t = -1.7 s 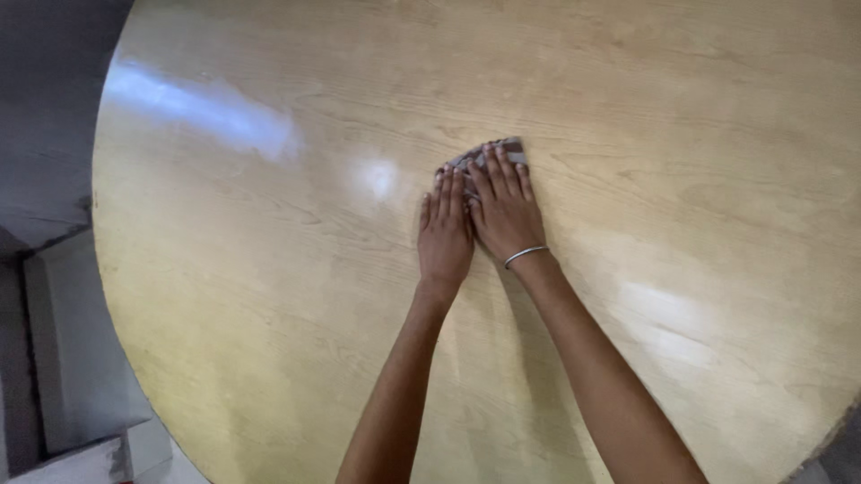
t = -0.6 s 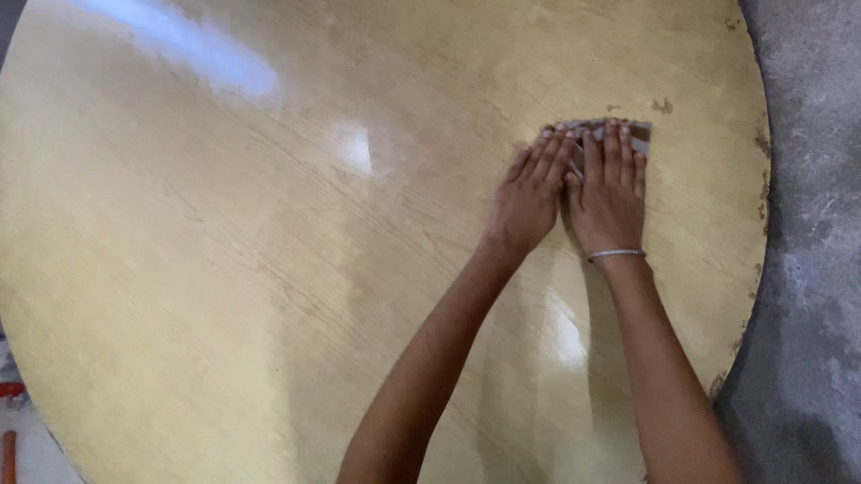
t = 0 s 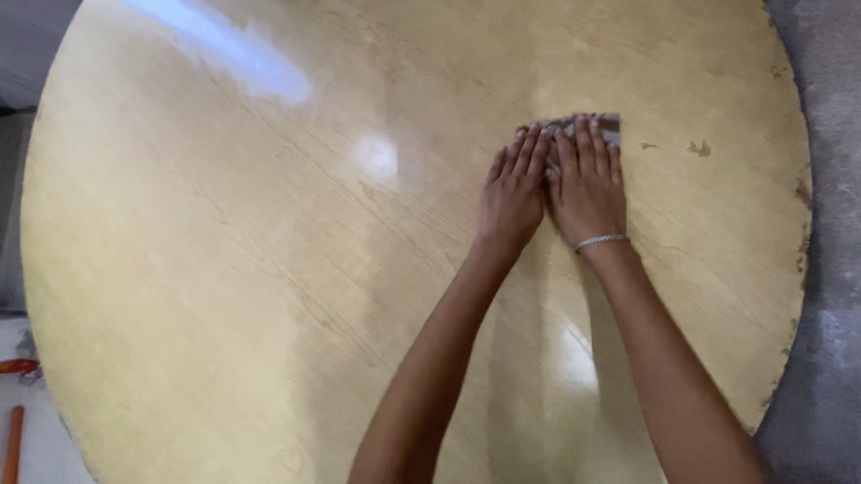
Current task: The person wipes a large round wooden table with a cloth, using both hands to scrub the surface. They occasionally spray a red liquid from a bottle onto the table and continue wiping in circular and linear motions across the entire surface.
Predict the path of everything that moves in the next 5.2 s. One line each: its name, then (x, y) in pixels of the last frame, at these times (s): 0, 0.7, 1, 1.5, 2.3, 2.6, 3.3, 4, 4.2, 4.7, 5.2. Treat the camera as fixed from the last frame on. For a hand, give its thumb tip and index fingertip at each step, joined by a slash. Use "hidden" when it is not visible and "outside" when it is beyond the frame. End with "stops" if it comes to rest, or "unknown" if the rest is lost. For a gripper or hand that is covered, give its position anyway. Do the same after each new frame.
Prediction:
brown and grey patterned cloth: (573, 144) (390, 175) (471, 133) (673, 181) outside (732, 18) (746, 201) (697, 177) (702, 145) (739, 187) (727, 303)
left hand: (544, 171)/(543, 131) (379, 206)/(365, 170) (453, 161)/(445, 124) (640, 209)/(649, 162) (689, 19)/outside (701, 53)/(703, 6) (704, 232)/(714, 185) (664, 202)/(668, 157) (664, 170)/(667, 127) (695, 215)/(703, 170) (683, 323)/(694, 278)
right hand: (550, 165)/(563, 127) (381, 205)/(378, 169) (456, 159)/(459, 120) (652, 211)/(672, 166) (702, 6)/outside (711, 49)/outside (717, 225)/(749, 175) (668, 205)/(699, 156) (671, 173)/(699, 122) (705, 217)/(739, 167) (690, 318)/(731, 279)

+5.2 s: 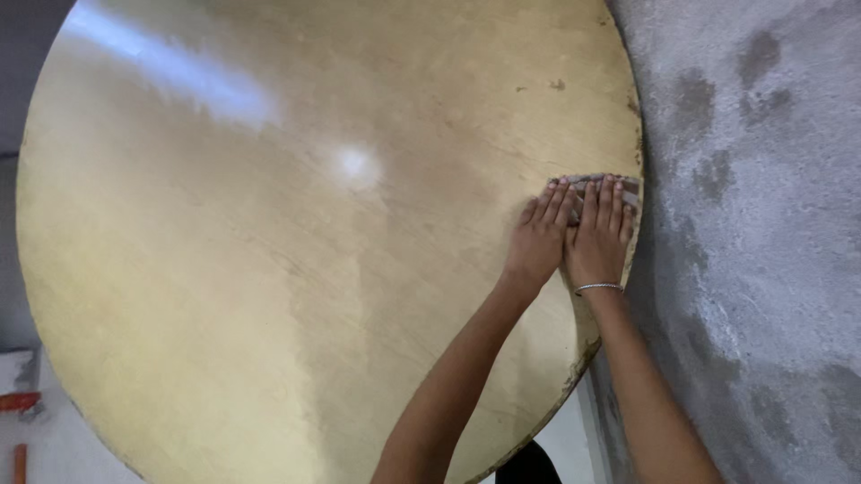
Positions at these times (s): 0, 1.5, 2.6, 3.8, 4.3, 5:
brown and grey patterned cloth: (595, 202) (318, 248) (173, 215) (199, 218) (264, 240) (338, 309)
left hand: (569, 225)/(570, 188) (233, 282)/(223, 256) (155, 261)/(129, 239) (157, 265)/(134, 242) (200, 304)/(188, 281) (289, 346)/(288, 320)
right hand: (571, 218)/(595, 183) (292, 263)/(297, 234) (153, 235)/(142, 208) (174, 236)/(175, 211) (236, 253)/(241, 224) (310, 331)/(310, 301)

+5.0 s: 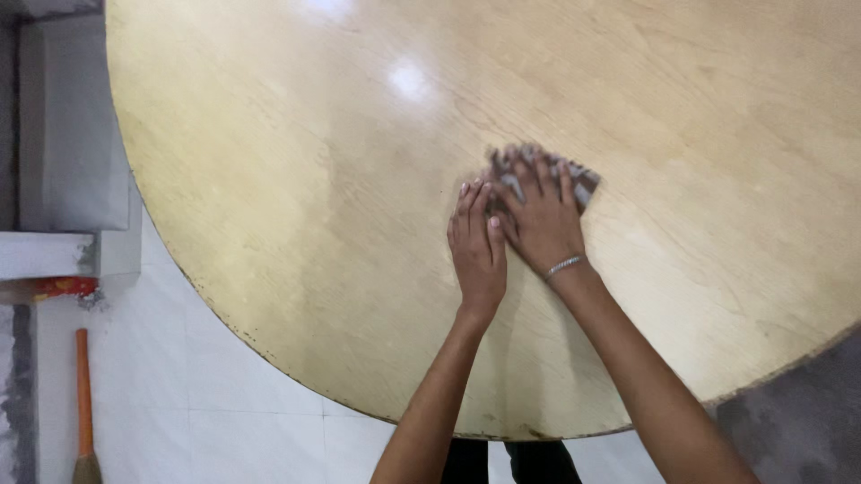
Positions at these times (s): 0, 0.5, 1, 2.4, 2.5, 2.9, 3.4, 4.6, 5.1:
brown and grey patterned cloth: (541, 183) (753, 223) outside (618, 110) (561, 122) (711, 211) (736, 331) (702, 377) (649, 393)
left hand: (493, 218)/(488, 186) (689, 244)/(695, 204) (844, 200)/outside (554, 137)/(559, 99) (518, 144)/(524, 109) (604, 259)/(633, 232) (627, 317)/(663, 290) (511, 315)/(541, 289) (510, 316)/(540, 292)
right hand: (498, 210)/(500, 171) (690, 240)/(704, 195) outside (560, 113)/(586, 70) (509, 131)/(524, 83) (661, 199)/(696, 166) (698, 307)/(743, 289) (675, 347)/(728, 344) (622, 370)/(667, 366)

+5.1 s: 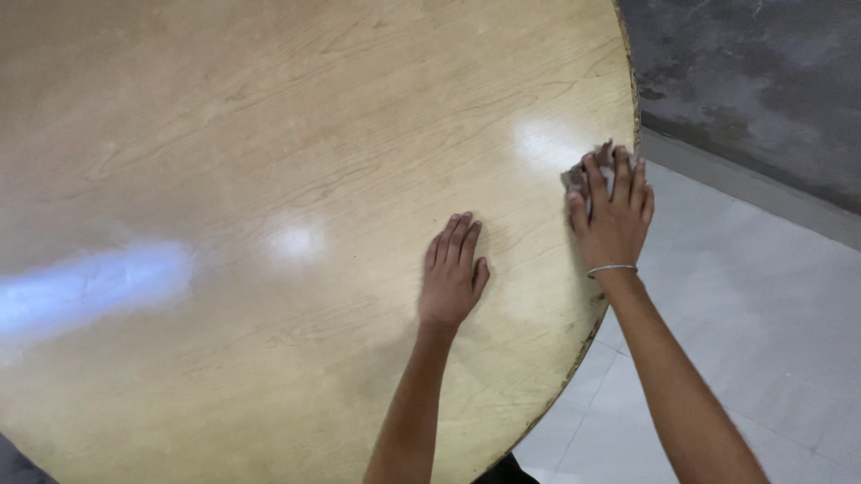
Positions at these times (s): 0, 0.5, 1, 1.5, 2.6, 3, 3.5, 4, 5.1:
brown and grey patterned cloth: (605, 181) (574, 252) (510, 292) (492, 313) (505, 313) (510, 384) (461, 384) (461, 371) (329, 426)
left hand: (482, 259)/(474, 223) (478, 257)/(469, 219) (421, 341)/(421, 302) (415, 338)/(424, 304) (396, 385)/(401, 348) (404, 391)/(412, 353) (403, 392)/(411, 357) (403, 393)/(410, 357) (282, 428)/(292, 405)
right hand: (575, 193)/(590, 157) (536, 242)/(563, 211) (469, 298)/(485, 261) (451, 312)/(472, 276) (471, 313)/(493, 281) (479, 360)/(515, 340) (426, 389)/(442, 354) (424, 371)/(445, 338) (290, 427)/(307, 397)

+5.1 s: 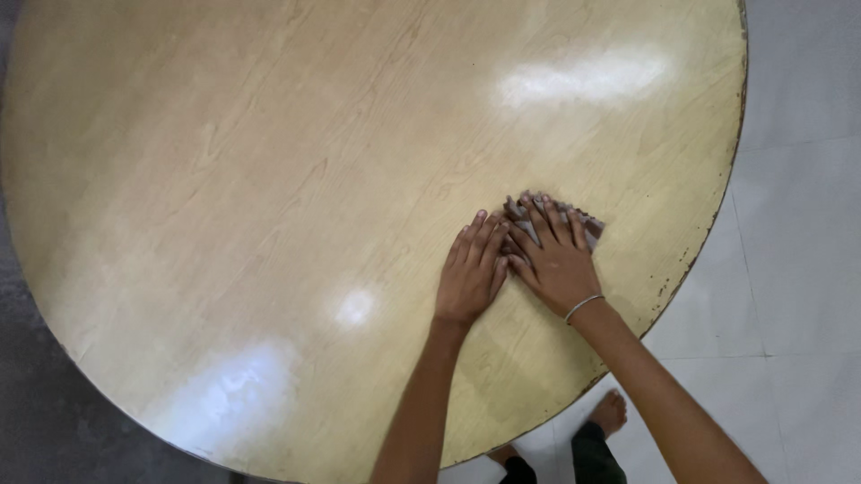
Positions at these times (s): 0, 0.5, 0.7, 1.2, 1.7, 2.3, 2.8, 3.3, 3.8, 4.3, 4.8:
brown and grey patterned cloth: (550, 226) (582, 128) (544, 176) (573, 174) (688, 167) (543, 287) (492, 295) (366, 324) (475, 268) (314, 244) (432, 194)
left hand: (506, 260)/(504, 223) (514, 259)/(508, 215) (515, 257)/(508, 212) (517, 257)/(509, 213) (516, 258)/(508, 213) (489, 258)/(498, 225) (404, 319)/(404, 288) (305, 365)/(297, 339) (349, 329)/(338, 299) (295, 320)/(272, 293) (423, 228)/(407, 203)
right hand: (512, 257)/(510, 218) (538, 144)/(552, 106) (511, 209)/(506, 170) (533, 199)/(535, 159) (644, 164)/(675, 131) (501, 294)/(517, 259) (450, 287)/(484, 260) (339, 352)/(335, 313) (442, 259)/(465, 229) (286, 264)/(285, 228) (421, 222)/(410, 184)

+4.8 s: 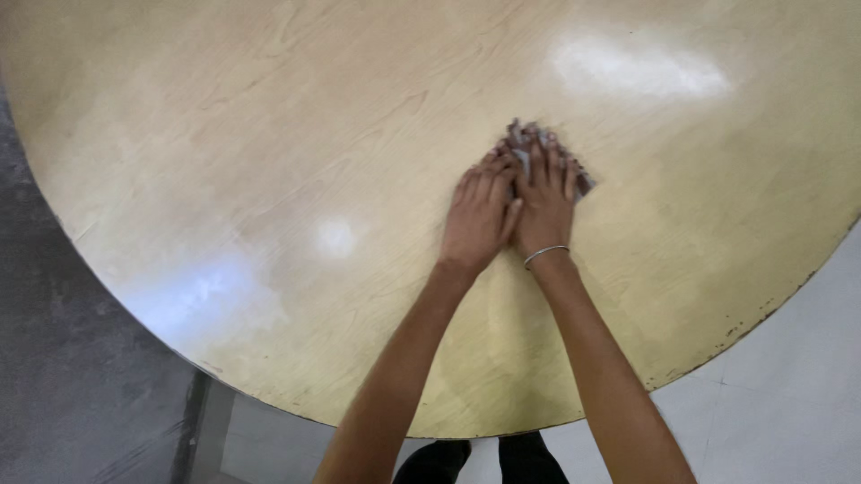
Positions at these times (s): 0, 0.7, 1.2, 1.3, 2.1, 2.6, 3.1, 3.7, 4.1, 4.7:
brown and grey patterned cloth: (538, 164) (545, 124) (277, 198) (244, 234) (116, 201) (62, 43) outside outside outside outside
left hand: (520, 199)/(509, 166) (428, 173)/(409, 138) (240, 271)/(203, 250) (234, 292)/(193, 270) (122, 211)/(75, 204) (72, 54)/(28, 27) outside outside outside outside
right hand: (508, 190)/(511, 145) (506, 134)/(525, 91) (256, 231)/(242, 191) (227, 268)/(205, 233) (129, 242)/(79, 215) (60, 90)/(21, 37) outside outside outside outside

